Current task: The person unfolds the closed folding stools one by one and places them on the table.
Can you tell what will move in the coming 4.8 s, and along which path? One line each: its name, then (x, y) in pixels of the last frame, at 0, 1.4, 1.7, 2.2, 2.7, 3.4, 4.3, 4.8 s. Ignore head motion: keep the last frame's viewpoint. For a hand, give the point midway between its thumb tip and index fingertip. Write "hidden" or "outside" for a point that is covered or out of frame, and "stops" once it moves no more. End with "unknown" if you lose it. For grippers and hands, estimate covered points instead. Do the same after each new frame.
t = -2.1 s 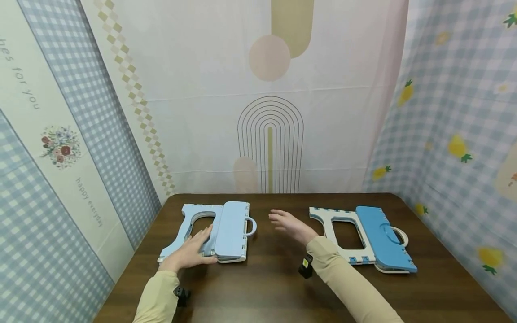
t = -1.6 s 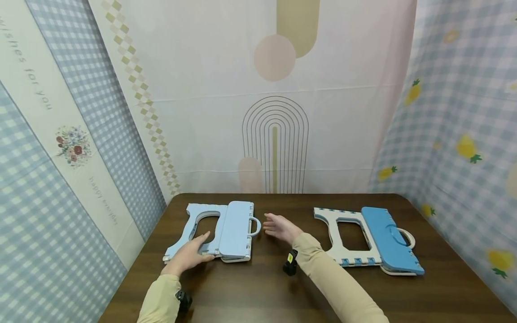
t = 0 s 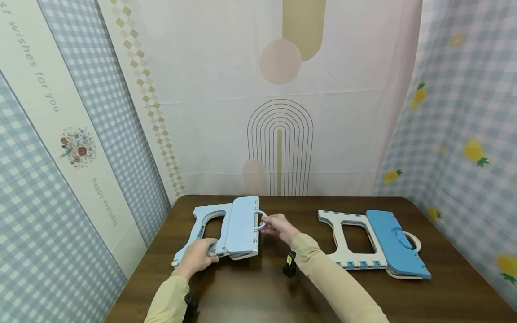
light blue and white folding stool: (223, 230) (239, 217) (251, 214) (255, 215) (237, 214) (229, 217) (235, 212) (235, 213)
left hand: (221, 250) (238, 237) (251, 233) (257, 235) (242, 235) (235, 237) (239, 233) (240, 233)
right hand: (262, 221) (257, 179) (264, 172) (262, 168) (241, 171) (230, 173) (232, 170) (249, 189)

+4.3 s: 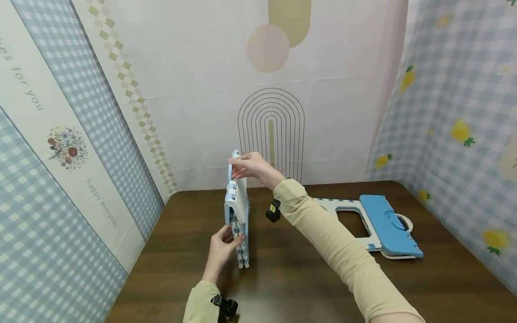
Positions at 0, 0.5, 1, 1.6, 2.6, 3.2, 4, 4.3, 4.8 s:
left hand: (244, 230) (244, 230) (242, 234) (240, 234) (238, 235) (233, 234) (226, 235) stops
right hand: (232, 164) (251, 184) (241, 241) (238, 240) (246, 238) (250, 235) (252, 235) stops

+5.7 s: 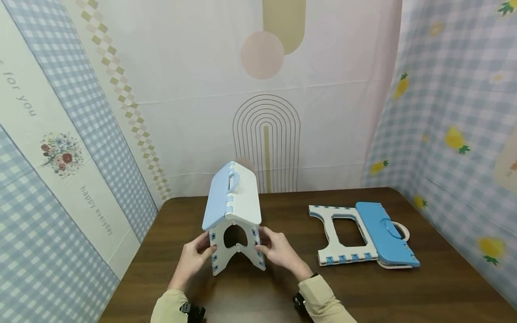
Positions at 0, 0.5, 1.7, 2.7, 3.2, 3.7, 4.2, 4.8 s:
light blue and white folding stool: (233, 217) (234, 216) (235, 217) (250, 220) stops
right hand: (256, 239) (256, 240) (236, 176) (256, 177) (256, 178) (257, 181) (262, 179) (261, 184)

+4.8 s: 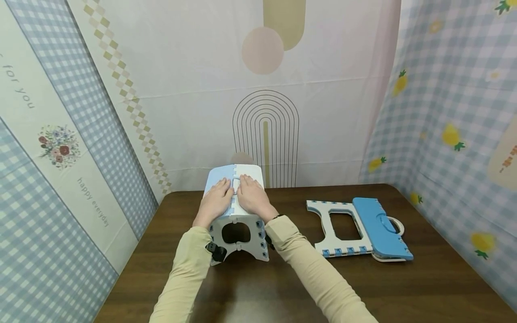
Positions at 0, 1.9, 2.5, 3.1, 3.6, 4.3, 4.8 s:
bright blue and white folding stool: (360, 228) (360, 228) (361, 227) (361, 222) (359, 208) (357, 204) (354, 204)
left hand: (233, 183) (346, 235) (356, 253) (350, 249) (348, 236) (355, 238) (355, 237)
right hand: (242, 180) (403, 213) (400, 228) (403, 210) (395, 180) (375, 164) (368, 163)

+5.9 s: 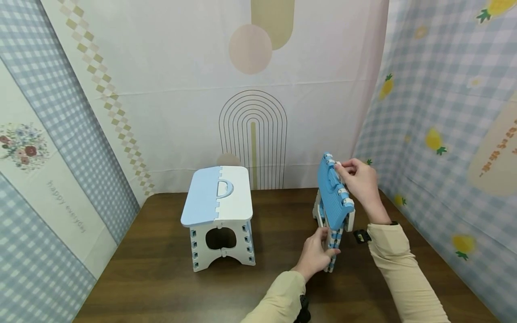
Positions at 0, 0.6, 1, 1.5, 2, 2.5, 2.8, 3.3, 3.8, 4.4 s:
left hand: (337, 239) (337, 238) (337, 237) (337, 237) (336, 236) (335, 236) (334, 233) (327, 231) stops
right hand: (340, 166) (354, 173) (339, 229) (339, 227) (343, 227) (351, 226) (360, 223) (363, 220) stops

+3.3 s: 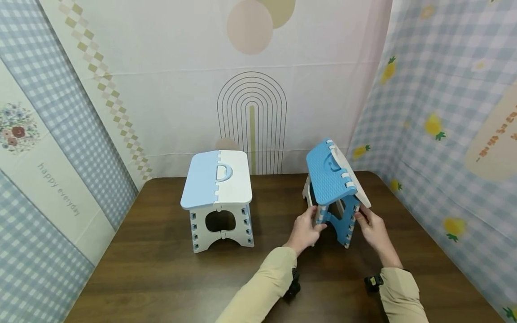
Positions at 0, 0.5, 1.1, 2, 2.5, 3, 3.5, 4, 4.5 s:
left hand: (325, 216) (322, 215) (321, 215) (305, 163) (342, 168) (338, 172) (337, 175) stops
right hand: (360, 205) (360, 205) (361, 205) (374, 171) (348, 171) (346, 173) unknown

